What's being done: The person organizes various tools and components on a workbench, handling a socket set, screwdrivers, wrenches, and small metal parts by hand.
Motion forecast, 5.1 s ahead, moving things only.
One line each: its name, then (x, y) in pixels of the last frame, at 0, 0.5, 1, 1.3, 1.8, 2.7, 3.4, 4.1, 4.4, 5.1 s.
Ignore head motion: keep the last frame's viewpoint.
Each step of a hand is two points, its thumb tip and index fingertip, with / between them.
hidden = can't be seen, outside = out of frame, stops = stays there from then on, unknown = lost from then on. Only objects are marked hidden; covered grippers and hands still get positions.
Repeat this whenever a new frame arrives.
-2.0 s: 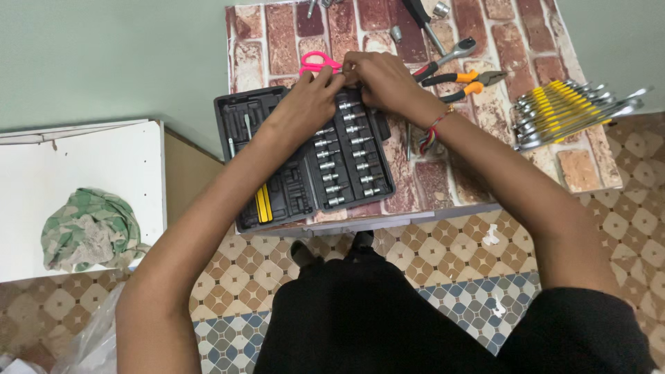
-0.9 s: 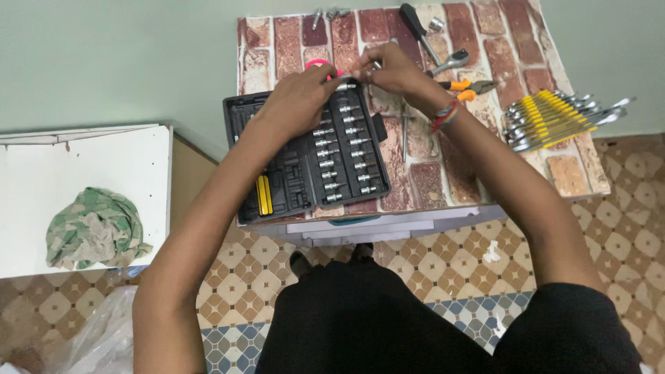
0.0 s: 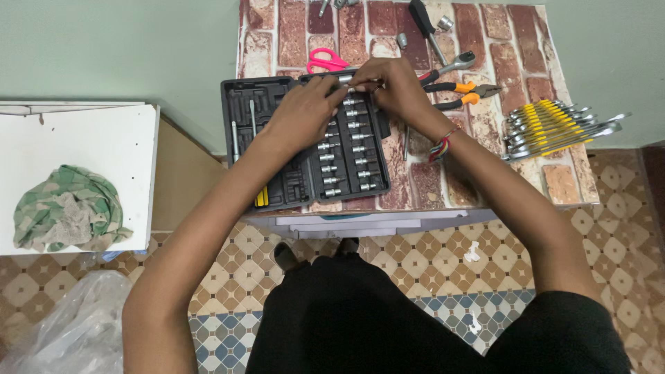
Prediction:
large chrome socket: (446, 24) (446, 24) (446, 24) (446, 24) (446, 24) (432, 65) (309, 168) (264, 97) (256, 101) (260, 104)
medium chrome socket: (401, 41) (401, 41) (401, 41) hidden hidden hidden hidden hidden hidden (262, 132)
small chrome socket: (340, 3) (340, 3) (340, 3) hidden hidden (334, 126) (218, 204) hidden hidden (173, 206)
left hand: (330, 114)/(344, 87) (324, 111)/(343, 91) (335, 54)/(337, 37) (348, 15)/(345, 1) (338, 23)/(336, 19) (320, 138)/(319, 134) (242, 217)/(246, 194) (225, 224)/(232, 211) (213, 222)/(218, 210) (209, 220)/(213, 206)
right hand: (364, 88)/(351, 83) (372, 91)/(352, 86) (409, 39)/(406, 33) (402, 46)/(404, 40) (450, 8)/(441, 16) (450, 80)/(430, 61) (318, 182)/(312, 164) (277, 104)/(270, 87) (276, 105)/(261, 99) (307, 140)/(293, 123)

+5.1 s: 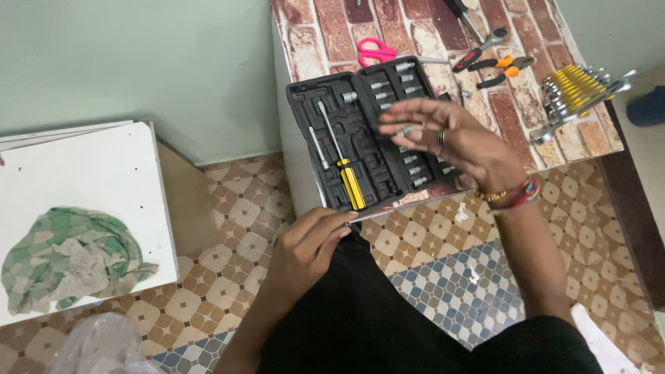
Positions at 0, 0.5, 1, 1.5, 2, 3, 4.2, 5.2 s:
medium chrome socket: (407, 132) (420, 184) (396, 183) (402, 216) (419, 217) (401, 159) (356, 143) (367, 147)
small chrome socket: (348, 223) (362, 224) (376, 225) (389, 226) hidden hidden hidden hidden
left hand: (347, 231)/(350, 216) (368, 222)/(368, 208) (363, 209)/(365, 204) (415, 218)/(398, 220) (432, 222)/(421, 208) (396, 229)/(397, 217) (391, 240)/(395, 230) (383, 244)/(386, 237)
right hand: (418, 132)/(398, 117) (426, 191)/(420, 174) (397, 191)/(395, 177) (408, 223)/(401, 211) (421, 212)/(421, 205) (410, 160)/(405, 153) (381, 142)/(360, 145) (417, 131)/(387, 133)

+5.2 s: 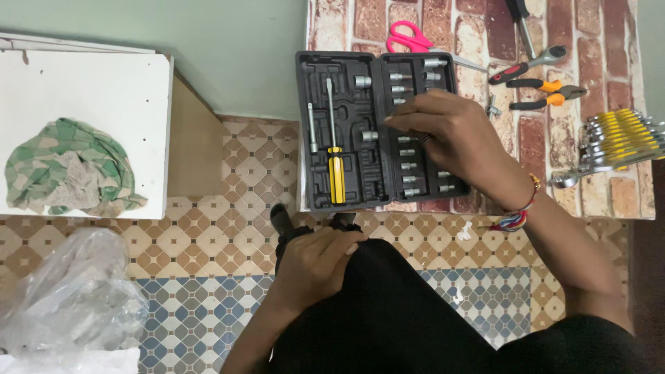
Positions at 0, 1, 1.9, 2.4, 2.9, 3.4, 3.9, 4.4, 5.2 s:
medium chrome socket: (369, 136) (369, 136) (366, 107) (364, 91) (361, 88) (355, 89) (358, 89) (360, 90) (365, 90)
small chrome socket: hidden (404, 231) hidden hidden hidden hidden hidden hidden (384, 245)
left hand: (354, 242)/(359, 236) (406, 234)/(415, 208) (381, 257)/(407, 241) (375, 261)/(397, 246) (376, 261)/(396, 247) (378, 263)/(399, 249) (385, 268)/(404, 253) (385, 271)/(404, 255) (389, 252)/(385, 218)
right hand: (431, 129)/(394, 123) (414, 235)/(409, 214) (378, 134)/(365, 123) (378, 80)/(362, 74) (361, 93)/(360, 84) (365, 93)/(358, 87) (365, 90)/(360, 86) (390, 89)/(373, 90) (410, 255)/(401, 248)

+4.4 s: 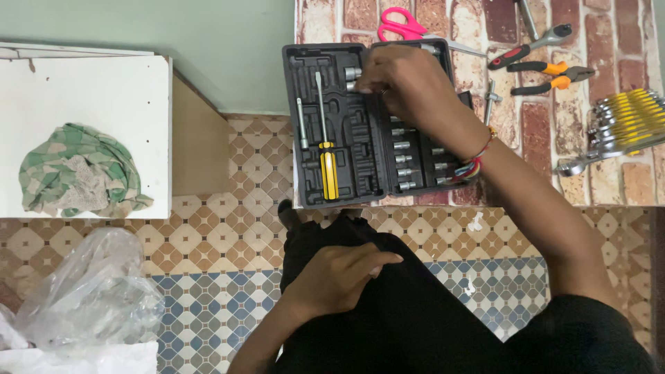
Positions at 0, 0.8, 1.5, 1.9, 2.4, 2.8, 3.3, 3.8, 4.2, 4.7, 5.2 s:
small chrome socket: hidden (374, 242) (394, 209) (356, 141) (355, 132) (355, 130) (357, 133) (364, 189) (360, 186) (367, 187) (362, 181)
left hand: (377, 270)/(396, 253) (381, 250)/(377, 217) (394, 231)/(390, 217) (362, 165)/(353, 138) (359, 166)/(351, 133) (358, 168)/(356, 133) (357, 166)/(354, 129) (365, 218)/(359, 181) (359, 217)/(358, 185) (355, 214)/(365, 185) (386, 215)/(387, 186)
right hand: (383, 85)/(366, 86) (402, 254)/(393, 247) (411, 208)/(409, 202) (386, 154)/(373, 141) (384, 136)/(368, 131) (392, 143)/(370, 133) (373, 137)/(366, 128) (385, 194)/(373, 188) (385, 197)/(368, 186) (406, 205)/(377, 187) (436, 171)/(427, 157)

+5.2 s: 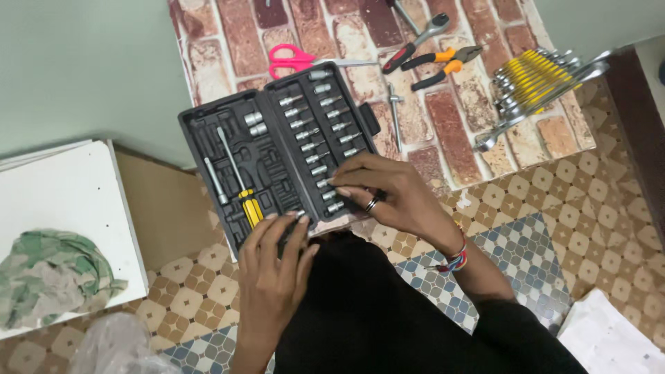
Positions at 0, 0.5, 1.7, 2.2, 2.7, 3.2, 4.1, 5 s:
medium chrome socket: hidden outside hidden (376, 96) (394, 206) (317, 198) (241, 177) (212, 148)
short chrome extension bar: hidden outside hidden (290, 120) (339, 256) (241, 265) (198, 243) (167, 153)
left hand: (315, 246)/(303, 220) (381, 215)/(380, 189) (284, 31)/(274, 31) (278, 136)/(281, 132) (341, 261)/(353, 250) (278, 275)/(271, 262) (240, 247)/(239, 236) (201, 153)/(197, 147)
right hand: (344, 193)/(333, 182) (402, 158)/(397, 148) (299, 21)/(296, 11) (387, 82)/(378, 83) (412, 199)/(403, 192) (345, 197)/(343, 188) (286, 174)/(276, 161) (247, 141)/(244, 133)

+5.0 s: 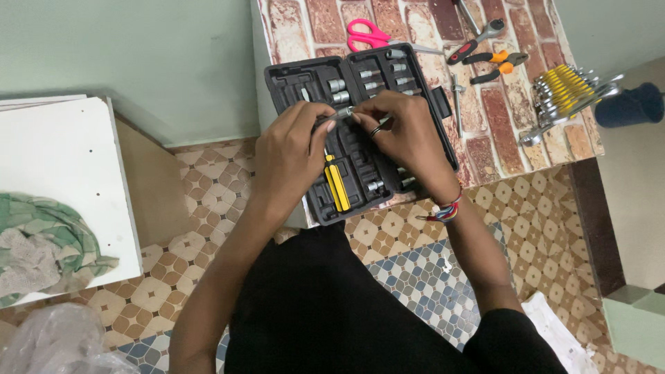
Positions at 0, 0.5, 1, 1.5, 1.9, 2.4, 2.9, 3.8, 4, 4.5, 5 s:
medium chrome socket: (370, 119) (361, 97) (343, 121) (345, 120) (347, 120) hidden hidden hidden (350, 107) stops
short chrome extension bar: (339, 114) (335, 115) (333, 110) (331, 107) (329, 108) (327, 105) (328, 107) (327, 116) (328, 121) (358, 148) (400, 157)
left hand: (329, 122)/(326, 115) (330, 121)/(326, 115) (328, 116)/(324, 110) (326, 114)/(320, 108) (326, 115)/(321, 108) (321, 113)/(318, 102) (322, 117)/(322, 104) (319, 125)/(319, 116) (318, 129)/(320, 118) (350, 156)/(354, 145) (358, 142)/(353, 126)
right hand: (359, 119)/(357, 110) (370, 106)/(368, 99) (358, 126)/(354, 112) (371, 130)/(339, 119) (358, 123)/(340, 111) (351, 125)/(338, 111) (365, 106)/(353, 98) (349, 114)/(344, 107) (379, 113)/(351, 92) (374, 162)/(371, 134) (403, 164)/(404, 151)

